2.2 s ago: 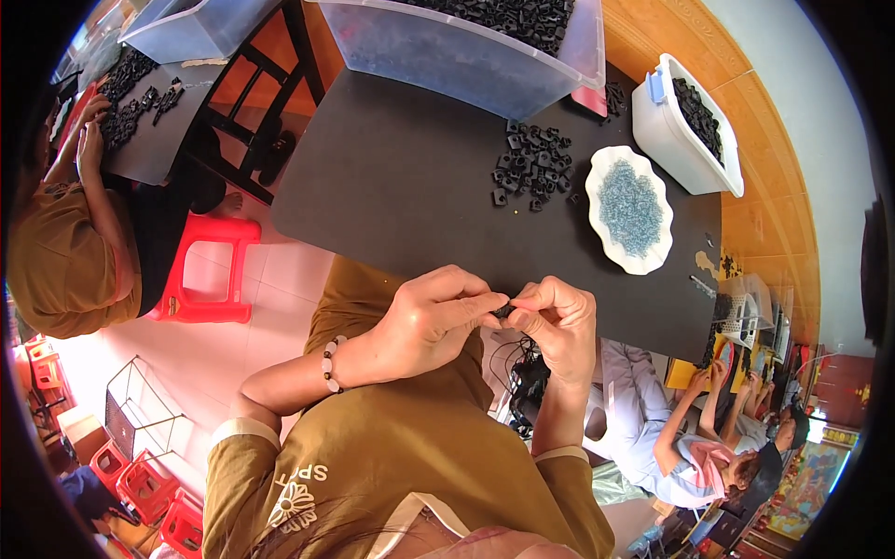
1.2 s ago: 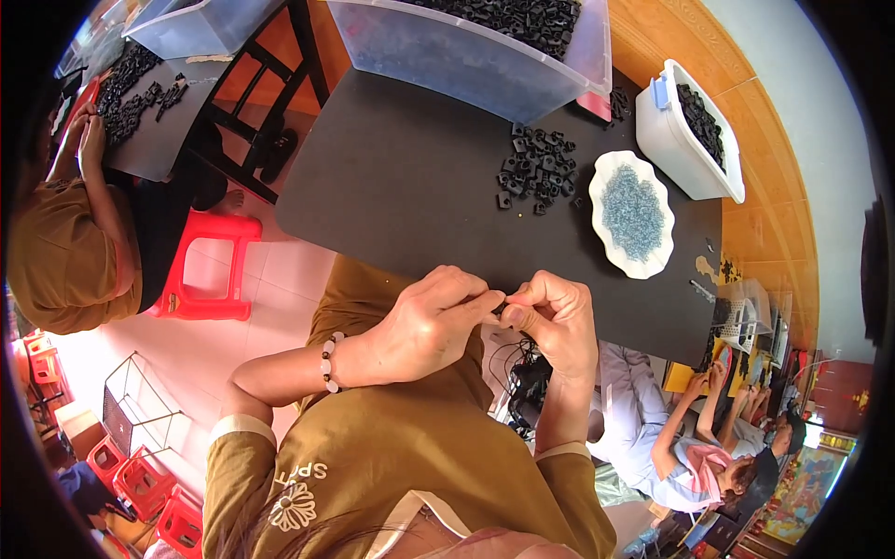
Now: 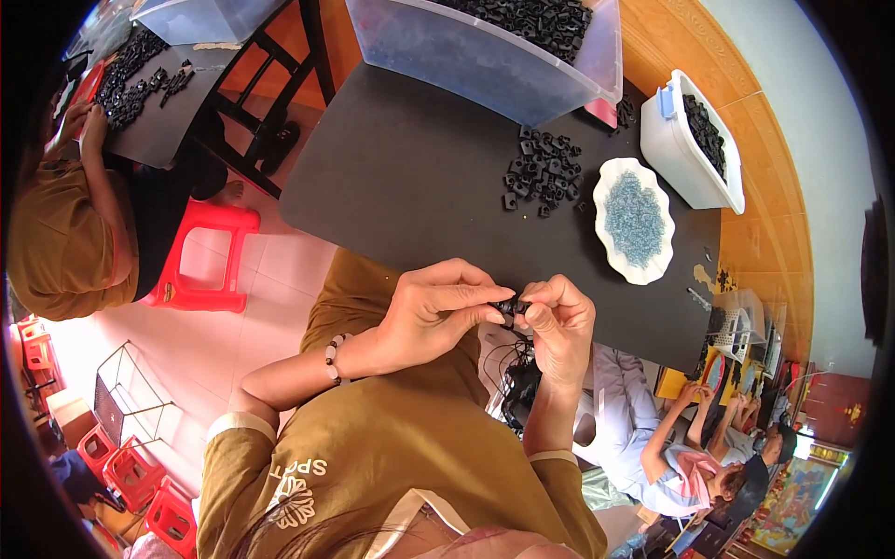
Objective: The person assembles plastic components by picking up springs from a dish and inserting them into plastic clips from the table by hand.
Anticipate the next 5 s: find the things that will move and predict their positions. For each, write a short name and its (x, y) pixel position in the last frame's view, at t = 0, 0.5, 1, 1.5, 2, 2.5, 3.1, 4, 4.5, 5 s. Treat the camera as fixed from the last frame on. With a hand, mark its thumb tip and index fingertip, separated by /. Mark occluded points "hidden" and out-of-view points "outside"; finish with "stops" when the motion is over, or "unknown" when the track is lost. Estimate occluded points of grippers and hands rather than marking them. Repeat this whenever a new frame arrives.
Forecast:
black plastic clip: (509, 307) (502, 308) (499, 310) (503, 317) (511, 293) (522, 296) (516, 290) hidden hidden hidden
black plastic clip: hidden hidden hidden hidden hidden hidden hidden hidden (549, 172) (520, 234)
left hand: (494, 315)/(509, 293) (487, 314)/(502, 296) (486, 316)/(498, 298) (471, 322)/(499, 309) (498, 303)/(511, 279) (506, 306)/(526, 284) (502, 303)/(515, 282) (489, 253)/(497, 246) (490, 253)/(498, 247) (511, 247)/(528, 219)
right hand: (528, 308)/(531, 304) (514, 307)/(518, 313) (514, 306)/(515, 316) (505, 316)/(515, 328) (545, 287)/(516, 289) (560, 290)/(497, 284) (548, 285)/(502, 283) (589, 166)/(589, 157) (551, 179)/(559, 173) (525, 238)/(531, 232)

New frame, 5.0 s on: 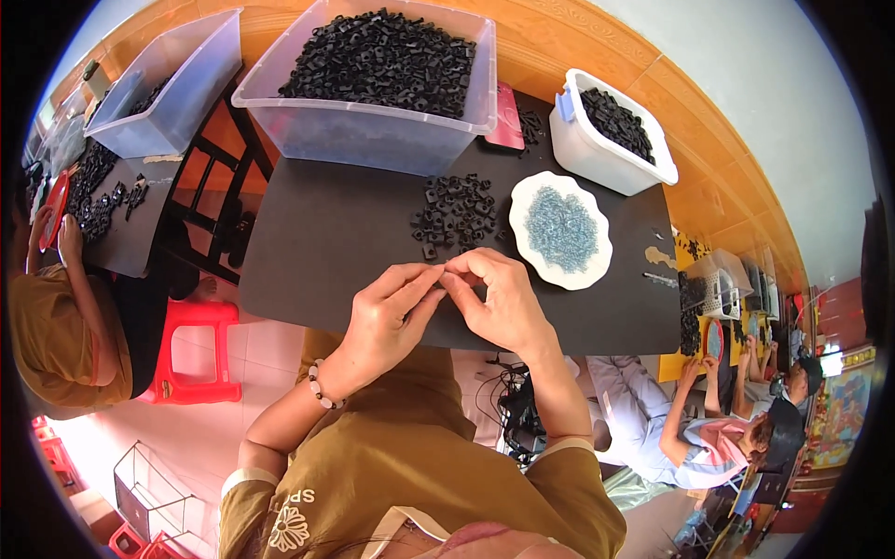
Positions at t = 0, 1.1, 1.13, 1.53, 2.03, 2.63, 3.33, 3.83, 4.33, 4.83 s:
black plastic clip: (441, 278) (422, 297) (422, 297) (424, 295) (454, 309) (432, 317) (419, 313) (443, 333) (445, 346) (444, 333)
small metal spring: hidden hidden hidden (580, 223) (466, 308) hidden hidden hidden hidden hidden
small black plastic insert: hidden hidden hidden hidden hidden hidden (468, 269) (457, 332) hidden hidden
left hand: (435, 292)/(441, 264) (422, 307)/(424, 286) (422, 306)/(424, 286) (423, 305)/(425, 284) (451, 319)/(457, 296) (431, 329)/(438, 310) (418, 323)/(424, 301) (436, 342)/(444, 319) (419, 347)/(441, 334) (429, 342)/(438, 315)
right hand: (447, 281)/(451, 273) (573, 225)/(581, 229) (575, 224)/(582, 229) (580, 222)/(579, 230) (475, 307)/(474, 308) (470, 288)/(478, 282) (467, 271)/(473, 269) (459, 336)/(464, 328) (449, 346)/(459, 347) (449, 329)/(456, 330)

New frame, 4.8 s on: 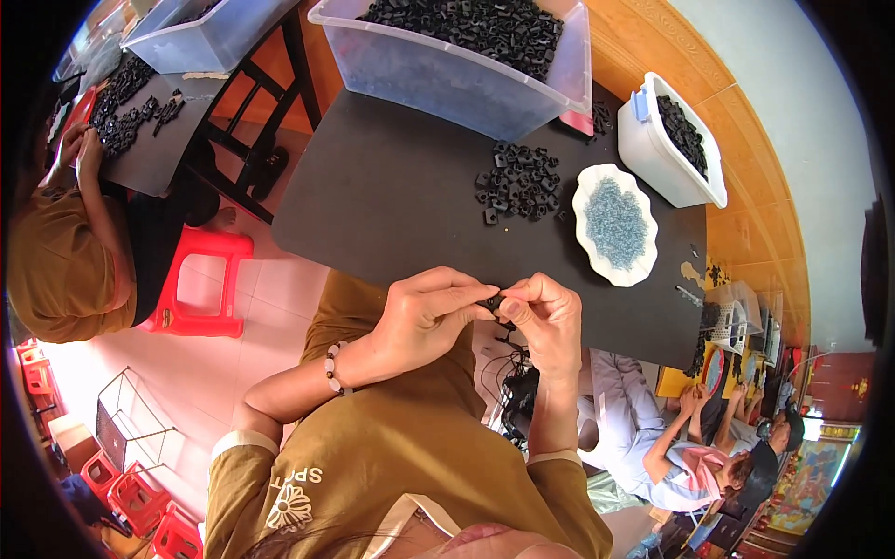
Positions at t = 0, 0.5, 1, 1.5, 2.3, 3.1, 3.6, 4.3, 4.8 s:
black plastic clip: hidden hidden hidden (538, 217) (482, 278) stops
left hand: (475, 310)/(493, 284) (474, 272)/(480, 264) (470, 277)/(477, 273) (471, 272)/(481, 262) (482, 286)/(486, 268) stops
right hand: (500, 300)/(505, 302) (704, 159)/(700, 161) (562, 203)/(563, 193) (549, 226)/(549, 215) (517, 280)/(519, 265) (631, 233)/(631, 221) (627, 227)/(627, 222) (631, 225)/(629, 219) (634, 218)/(632, 215)

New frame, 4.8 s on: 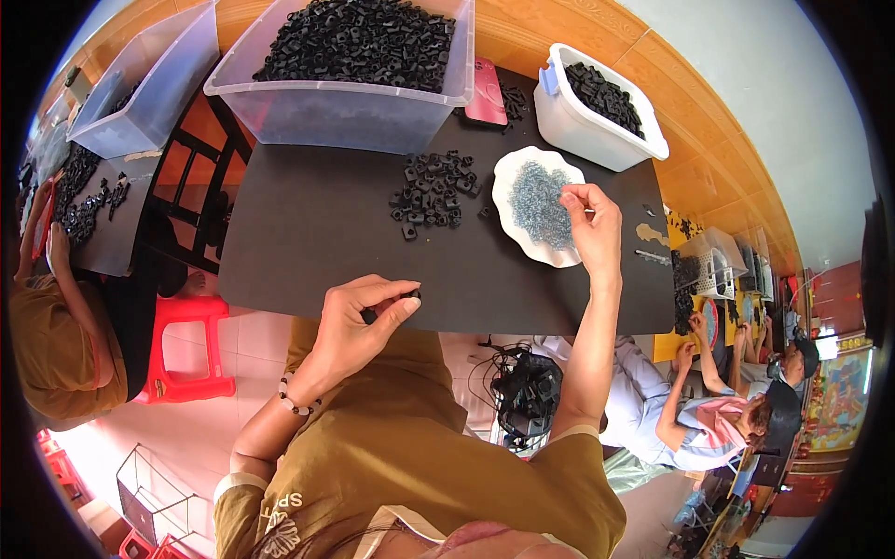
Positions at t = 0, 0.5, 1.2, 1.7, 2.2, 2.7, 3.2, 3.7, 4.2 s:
right hand: (567, 194)/(565, 192) (546, 203)/(551, 204) (565, 192)/(570, 195) (570, 191)/(569, 200) (554, 207)/(558, 209) (485, 273)/(497, 254) (470, 264)/(482, 259) (467, 255)/(480, 259) (470, 268)/(486, 260)

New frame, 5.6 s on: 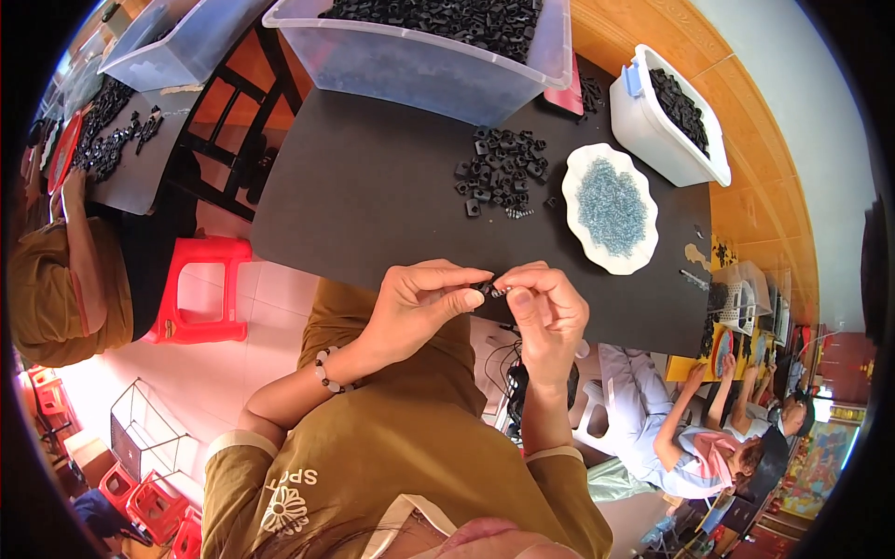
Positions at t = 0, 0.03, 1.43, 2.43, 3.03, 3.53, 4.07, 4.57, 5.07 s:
black plastic clip: (485, 289) (483, 289) (454, 282) (469, 307) (469, 308) (470, 313) stops
small black plastic insert: hidden hidden (532, 207) (484, 308) (479, 307) hidden hidden hidden hidden
left hand: (479, 300)/(487, 277) (477, 300)/(485, 278) (450, 293)/(460, 277) (461, 315)/(471, 293) (459, 316)/(469, 293) (457, 320)/(470, 300) (453, 318)/(475, 298) (472, 324)/(483, 301) (468, 326)/(482, 303)
right hand: (510, 291)/(507, 282) (505, 290)/(503, 282) (536, 211)/(540, 205) (489, 310)/(492, 305) (480, 312)/(488, 308) (476, 316)/(484, 314) (481, 311)/(487, 309) (519, 308)/(457, 301) (506, 306)/(457, 302)

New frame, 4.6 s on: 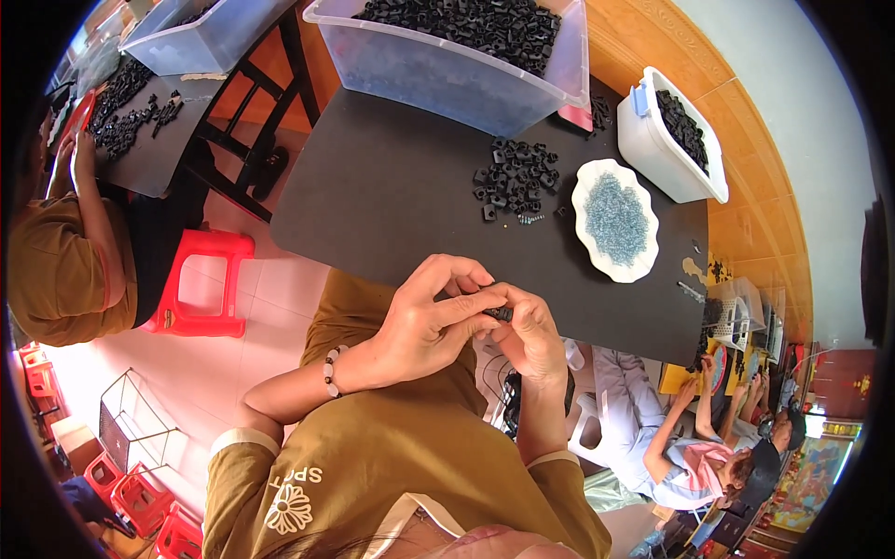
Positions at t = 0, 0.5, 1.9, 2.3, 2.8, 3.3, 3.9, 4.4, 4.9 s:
black plastic clip: hidden hidden hidden hidden (544, 200) (535, 190) (485, 248) (472, 251) hidden
left hand: (487, 321)/(500, 298) (484, 323)/(499, 300) (469, 278)/(475, 273) (470, 278)/(476, 274) (470, 279)/(476, 274) (475, 278)/(479, 273) (477, 257)/(482, 238) (465, 255)/(480, 244) (460, 259)/(472, 251)
right hand: (534, 305)/(473, 299) (521, 304)/(473, 300) (592, 198)/(591, 184) (564, 222)/(564, 207) (549, 206)/(552, 196) (539, 195)/(544, 187) (485, 257)/(488, 247) (501, 259)/(501, 241) (615, 215)/(616, 212)

